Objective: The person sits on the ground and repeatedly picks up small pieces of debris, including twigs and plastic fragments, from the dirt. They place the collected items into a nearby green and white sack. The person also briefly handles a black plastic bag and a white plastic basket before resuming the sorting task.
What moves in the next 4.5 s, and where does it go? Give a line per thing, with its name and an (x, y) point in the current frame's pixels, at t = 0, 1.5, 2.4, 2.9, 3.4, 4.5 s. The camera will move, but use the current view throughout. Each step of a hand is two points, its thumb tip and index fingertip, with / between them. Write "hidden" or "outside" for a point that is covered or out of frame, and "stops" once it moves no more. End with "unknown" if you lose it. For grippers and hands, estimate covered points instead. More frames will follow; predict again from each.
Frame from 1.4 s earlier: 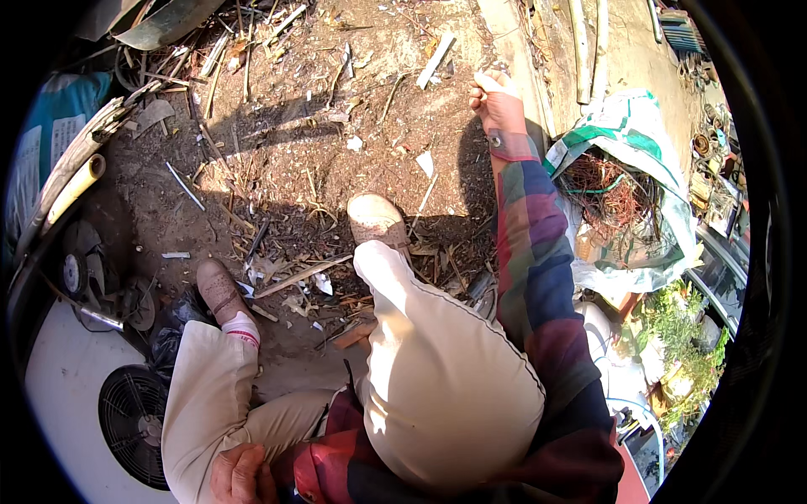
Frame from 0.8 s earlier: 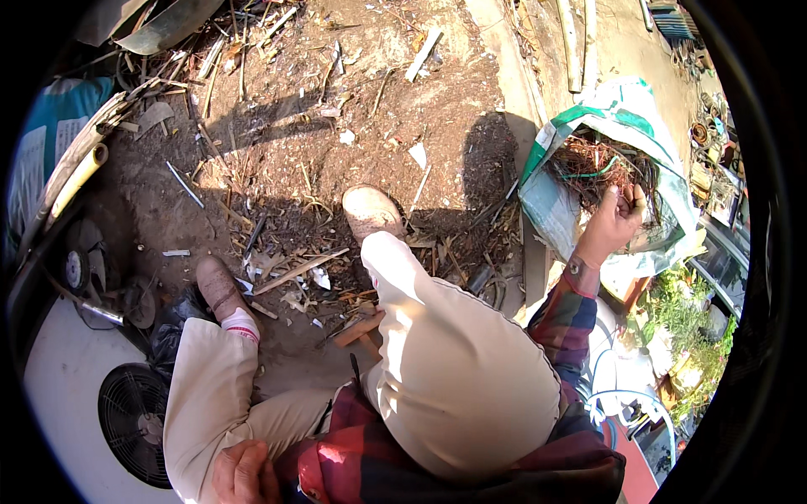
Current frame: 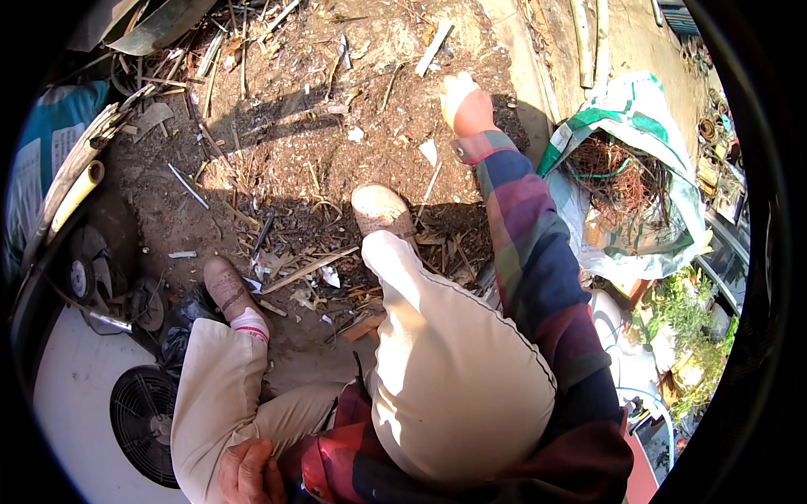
left hand: (265, 461)/(265, 446) (268, 456)/(269, 444) (278, 457)/(277, 447) (278, 459)/(273, 445) (273, 459)/(270, 445) (282, 460)/(282, 451)
right hand: (445, 94)/(448, 87) (481, 95)/(488, 72) (507, 113)/(515, 94) (503, 97)/(508, 91) (514, 105)/(515, 106) (484, 150)/(488, 139)

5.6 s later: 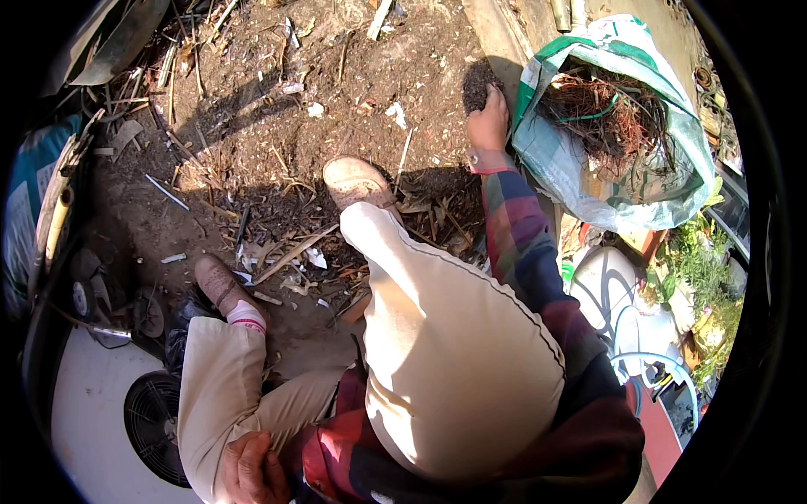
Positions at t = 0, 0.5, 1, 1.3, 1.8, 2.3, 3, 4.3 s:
dark flat stick: hidden hidden (432, 81) (414, 67) (414, 67) (414, 67) (414, 67) (396, 66)
right hand: (479, 111)/(478, 86) (485, 146)/(481, 126) (431, 144)/(415, 129) (488, 109)/(491, 100) (478, 99)/(483, 99) (485, 89)/(491, 86) (462, 99)/(468, 99) (411, 86)/(411, 59)

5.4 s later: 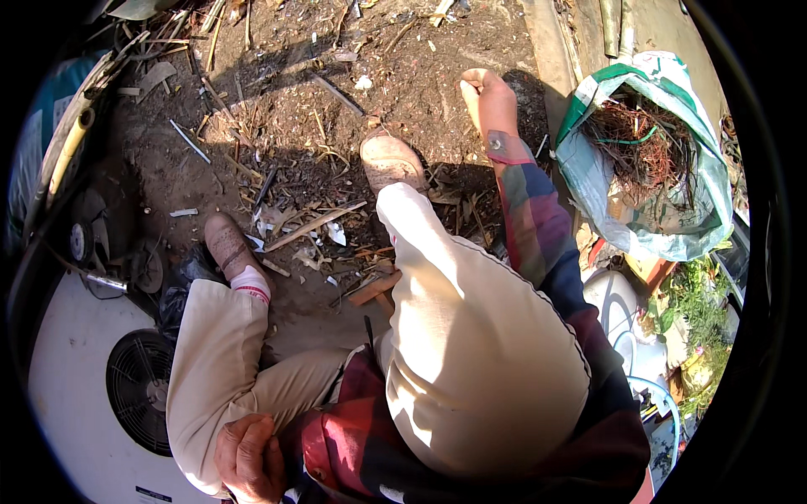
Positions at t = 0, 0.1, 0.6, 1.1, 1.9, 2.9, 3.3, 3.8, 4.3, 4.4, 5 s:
right hand: (464, 86)/(464, 79) (455, 77)/(459, 70) (481, 79)/(487, 75) (490, 80)/(493, 78) (480, 109)/(481, 106) (460, 91)/(464, 86) (484, 94)/(486, 90) (465, 91)/(470, 84) (460, 95)/(466, 87) (458, 95)/(464, 88) (460, 97)/(466, 94)

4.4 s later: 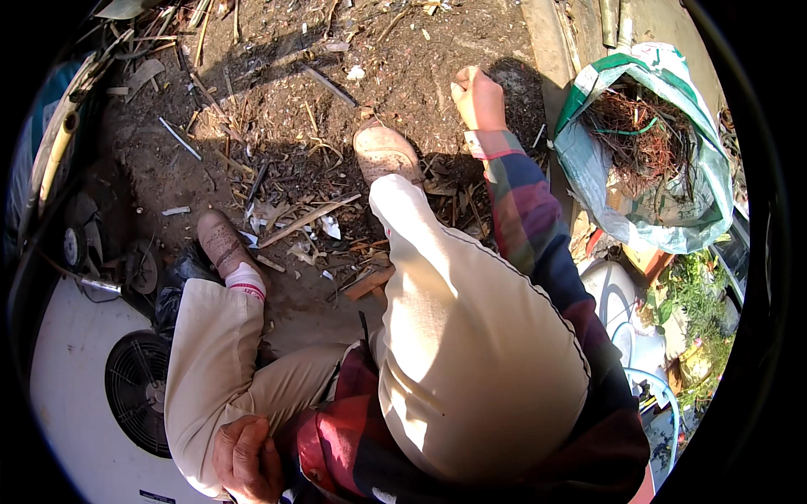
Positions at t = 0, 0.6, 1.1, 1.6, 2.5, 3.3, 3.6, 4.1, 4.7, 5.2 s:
left hand: (262, 435)/(258, 423) (263, 436)/(258, 423) (276, 445)/(278, 435) (270, 443)/(270, 432) (259, 442)/(258, 431) (266, 440)/(265, 430) (263, 433)/(260, 422) (261, 434)/(260, 422) (269, 441)/(267, 431) (271, 437)/(270, 428)
right hand: (455, 84)/(460, 77) (457, 87)/(463, 83) (638, 137)/(654, 134) (482, 103)/(489, 89) (464, 88)/(473, 87) (489, 83)/(496, 80) (491, 67)/(499, 64) (487, 64)/(494, 61) (576, 109)/(583, 104) (473, 99)/(482, 67)

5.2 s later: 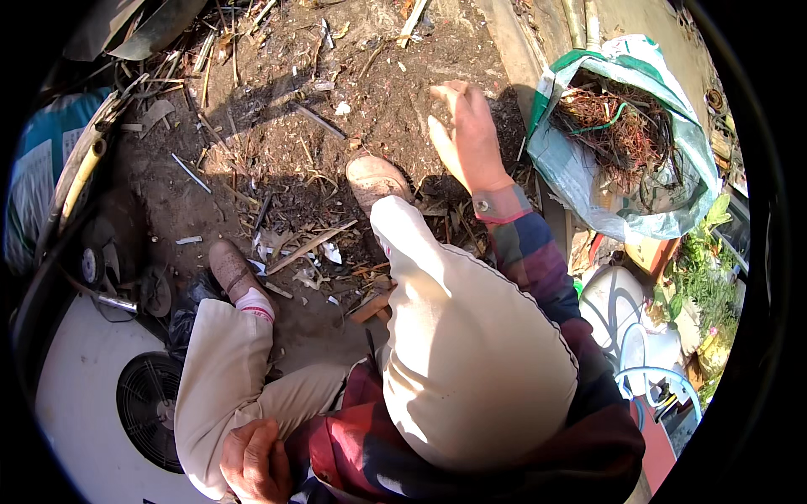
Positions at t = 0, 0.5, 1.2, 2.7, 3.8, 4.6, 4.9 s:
curved brown twig: (371, 60) (406, 78) (447, 103) hidden (477, 99) stops
right hand: (443, 120)/(445, 89) (355, 95)/(342, 70) (439, 158)/(437, 142) (422, 102)/(423, 93) (649, 135)/(666, 131) (452, 106)/(447, 94) (383, 141)/(371, 124)

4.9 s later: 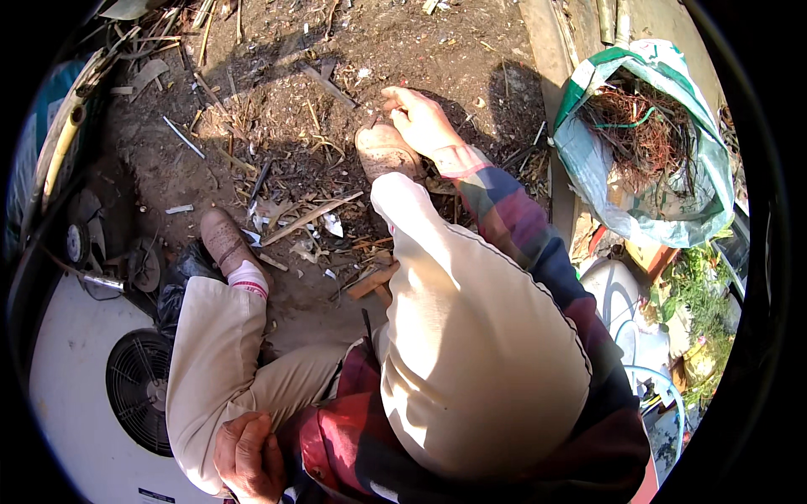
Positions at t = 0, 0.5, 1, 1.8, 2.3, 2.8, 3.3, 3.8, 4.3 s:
right hand: (398, 110)/(387, 91) (483, 101)/(494, 82) (404, 138)/(389, 117) (491, 106)/(495, 98) (482, 101)/(487, 97) (448, 95)/(451, 87) (448, 104)/(452, 101) (643, 123)/(660, 123) (450, 136)/(440, 114)

